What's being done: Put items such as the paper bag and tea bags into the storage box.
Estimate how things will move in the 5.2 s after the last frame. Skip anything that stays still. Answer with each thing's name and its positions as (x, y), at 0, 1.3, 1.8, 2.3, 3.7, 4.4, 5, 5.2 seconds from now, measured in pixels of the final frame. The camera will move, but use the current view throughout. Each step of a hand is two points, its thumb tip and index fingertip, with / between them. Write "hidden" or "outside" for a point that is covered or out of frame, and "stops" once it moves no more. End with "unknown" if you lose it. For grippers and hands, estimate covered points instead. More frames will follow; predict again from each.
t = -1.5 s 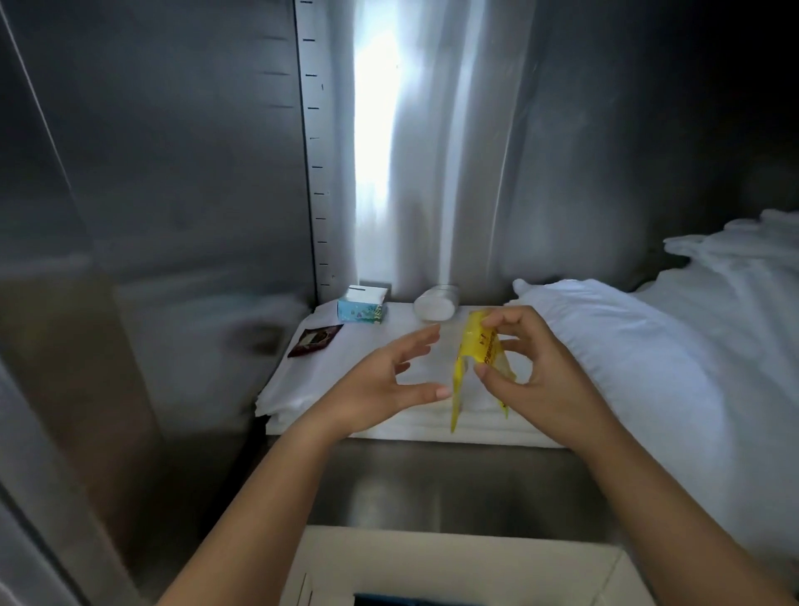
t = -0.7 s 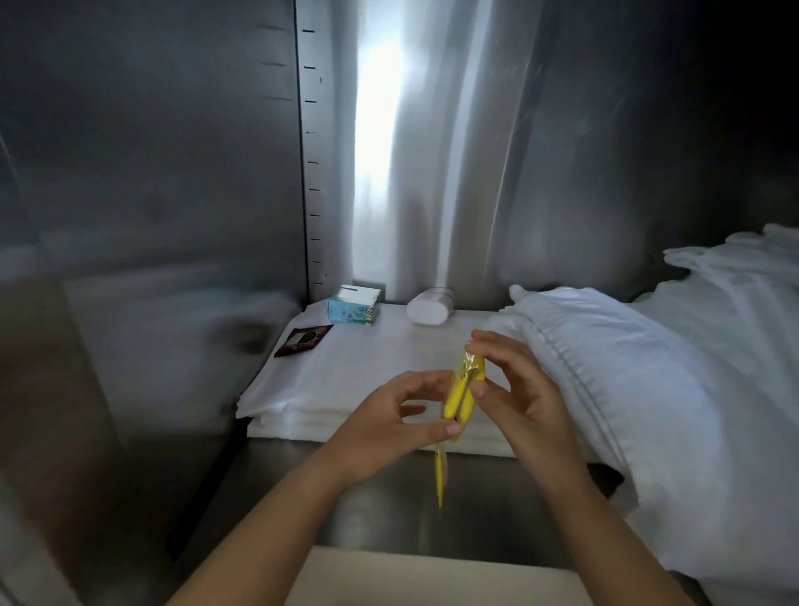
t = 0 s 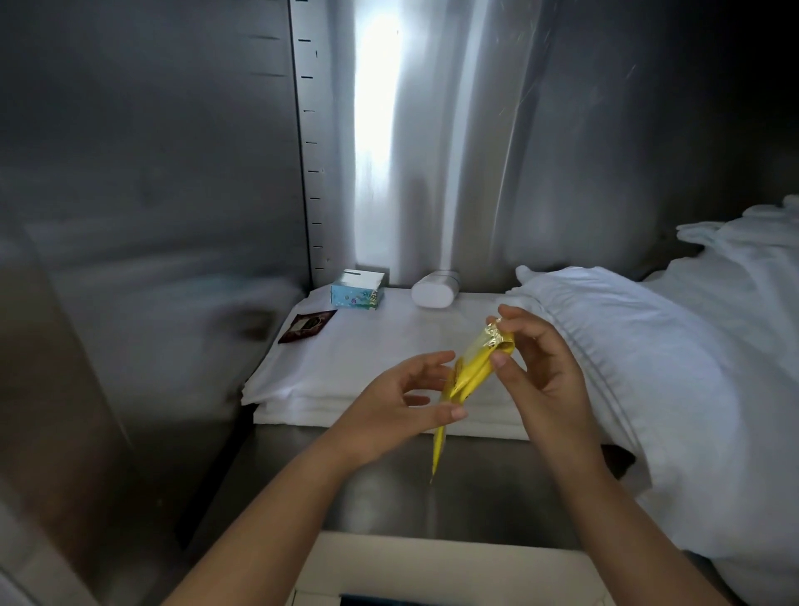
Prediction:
yellow sachet bundle: (472, 372) (440, 384) (438, 384) (440, 376) (435, 384) outside outside outside
left hand: (464, 412)/(460, 357) (442, 374)/(417, 315) (444, 371)/(424, 318) (446, 379)/(430, 317) (428, 412)/(416, 343) outside/(368, 526) (333, 581)/(346, 515) (333, 581)/(346, 514)
right hand: (490, 355)/(493, 326) (436, 428)/(451, 395) (420, 434)/(436, 390) (430, 431)/(451, 398) (426, 447)/(438, 370) outside/(407, 604) outside outside

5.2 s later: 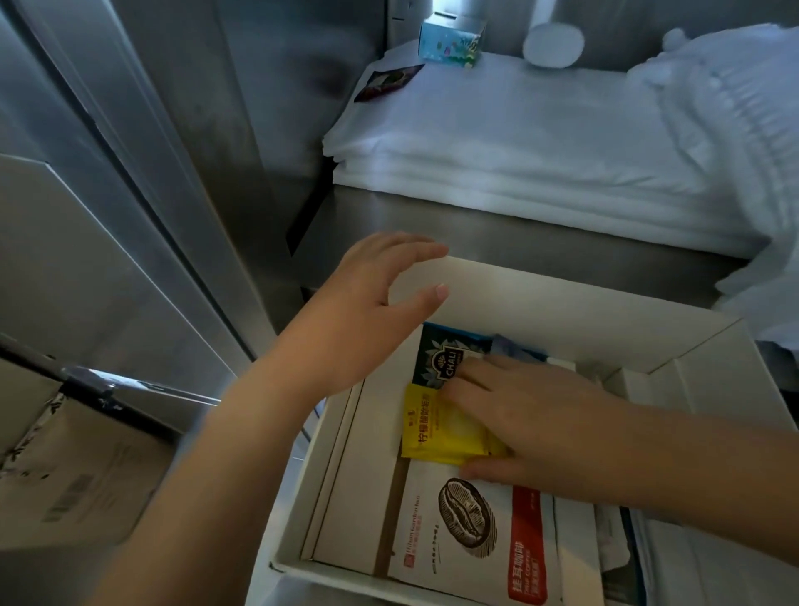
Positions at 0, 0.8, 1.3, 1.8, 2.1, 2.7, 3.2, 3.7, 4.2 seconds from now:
dark red tea bag: (388, 82) (388, 82) (388, 82) (388, 82) (388, 82) (383, 81) (416, 82) (486, 109) (483, 115)
left hand: (442, 284)/(452, 239) (441, 287)/(451, 242) (441, 286)/(452, 242) (439, 276)/(454, 248) (436, 259)/(456, 245) stops
right hand: (444, 476)/(422, 390) (472, 457)/(419, 443) (489, 428)/(442, 406) (500, 170)/(478, 156) (433, 143)/(425, 111) (390, 108)/(383, 77) (423, 126)/(421, 90) (502, 163)/(494, 131) (474, 132)/(491, 96)

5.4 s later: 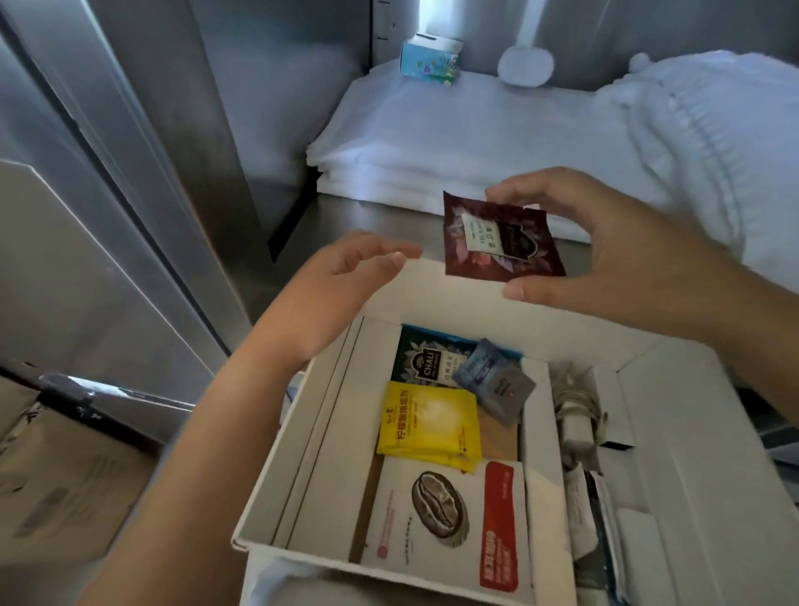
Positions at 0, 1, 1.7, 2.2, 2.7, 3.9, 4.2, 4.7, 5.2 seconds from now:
dark red tea bag: (501, 240) (473, 529) (470, 495) stops
small light blue carton: (431, 59) (431, 59) (431, 59) (431, 59) (431, 59) (431, 59) (429, 62) (434, 73) (442, 95)
blue-gray sachet: (494, 380) (494, 380) (494, 380) (478, 373) (490, 373) stops
right hand: (503, 293)/(483, 200) (506, 583)/(437, 478) (507, 496)/(460, 457) (498, 427)/(460, 362) (498, 393)/(454, 346) (436, 107)/(443, 44) (431, 98)/(440, 49) (445, 111)/(442, 67) (448, 116)/(451, 79)

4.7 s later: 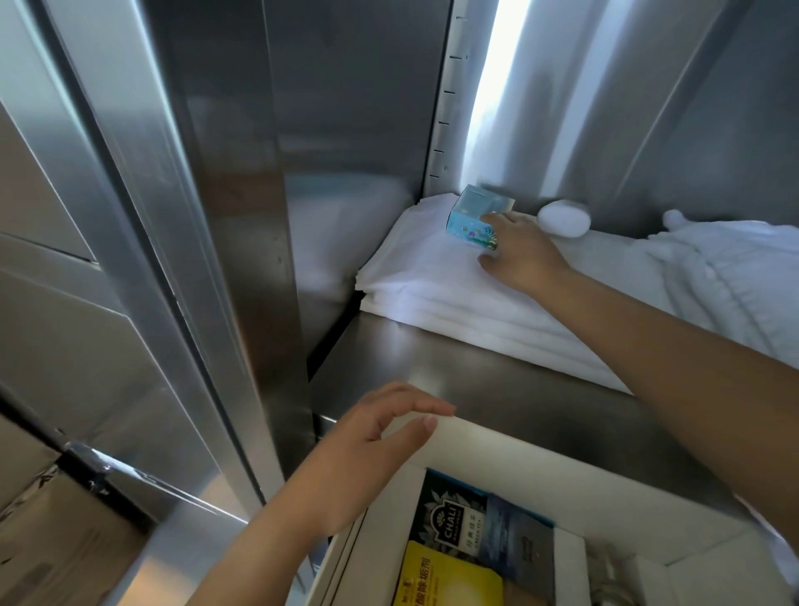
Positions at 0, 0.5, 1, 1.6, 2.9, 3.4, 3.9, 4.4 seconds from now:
small light blue carton: (478, 216) (484, 238) (489, 244) (492, 257) (527, 388) (469, 517) (445, 544) (452, 543)
right hand: (486, 252)/(485, 215) (489, 263)/(493, 230) (490, 275)/(501, 238) (483, 276)/(495, 224) (502, 467)/(513, 330) outside/(459, 457) outside/(429, 492) outside/(450, 517)

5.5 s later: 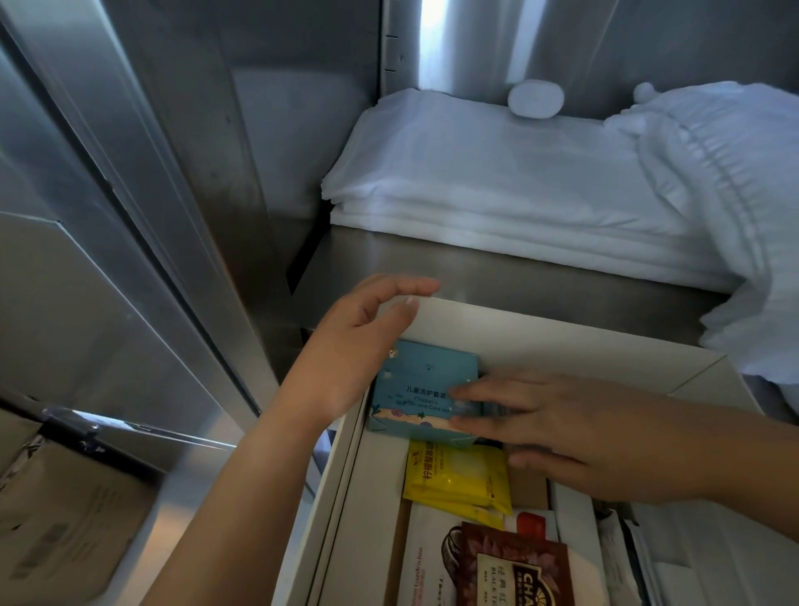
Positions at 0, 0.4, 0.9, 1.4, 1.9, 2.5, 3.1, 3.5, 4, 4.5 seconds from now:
white roll with gray band: (536, 99) (536, 99) (536, 99) (536, 99) (537, 76) (531, 103) (518, 108) (517, 122) (513, 142) (505, 144)
right hand: (502, 455)/(443, 413) (498, 449)/(442, 405) (512, 173)/(495, 142) (496, 132)/(517, 78) (491, 132)/(511, 96) (495, 172)/(506, 138) (487, 144)/(513, 110) (535, 155)/(515, 132) (508, 171)/(517, 119) (508, 170)/(512, 119)

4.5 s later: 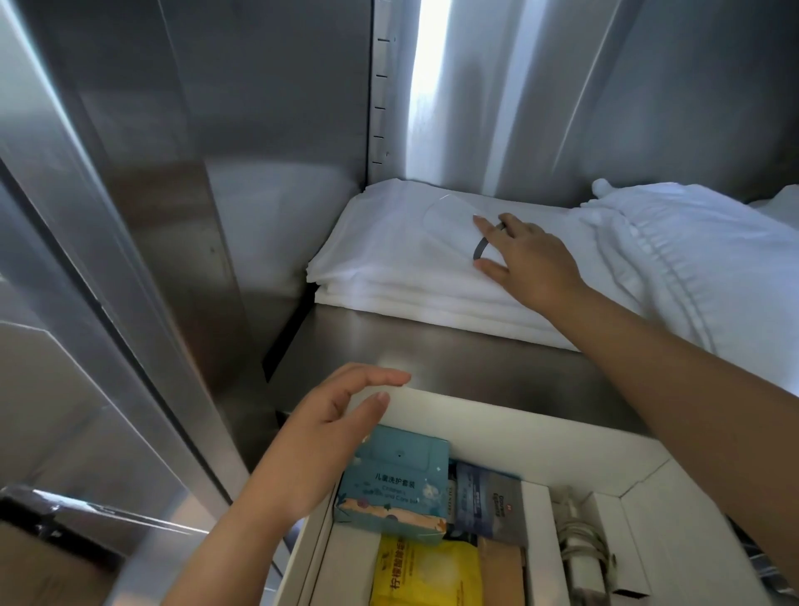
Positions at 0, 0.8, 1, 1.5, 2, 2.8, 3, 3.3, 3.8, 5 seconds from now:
white roll with gray band: (474, 237) (522, 312) (523, 354) (530, 413) (470, 591) outside outside outside stops
left hand: (384, 390)/(413, 377) (386, 389)/(416, 377) (388, 390)/(415, 380) (388, 391)/(416, 384) (390, 391)/(413, 381) (385, 391)/(411, 383) (386, 392)/(410, 384) (386, 394)/(410, 384) (390, 409)/(411, 383) (401, 432)/(412, 371)
right hand: (478, 258)/(480, 214) (539, 347)/(530, 279) (547, 396)/(533, 317) (554, 461)/(531, 373) outside/(444, 523) outside/(387, 595) outside/(381, 598) outside (558, 518)/(545, 407) outside

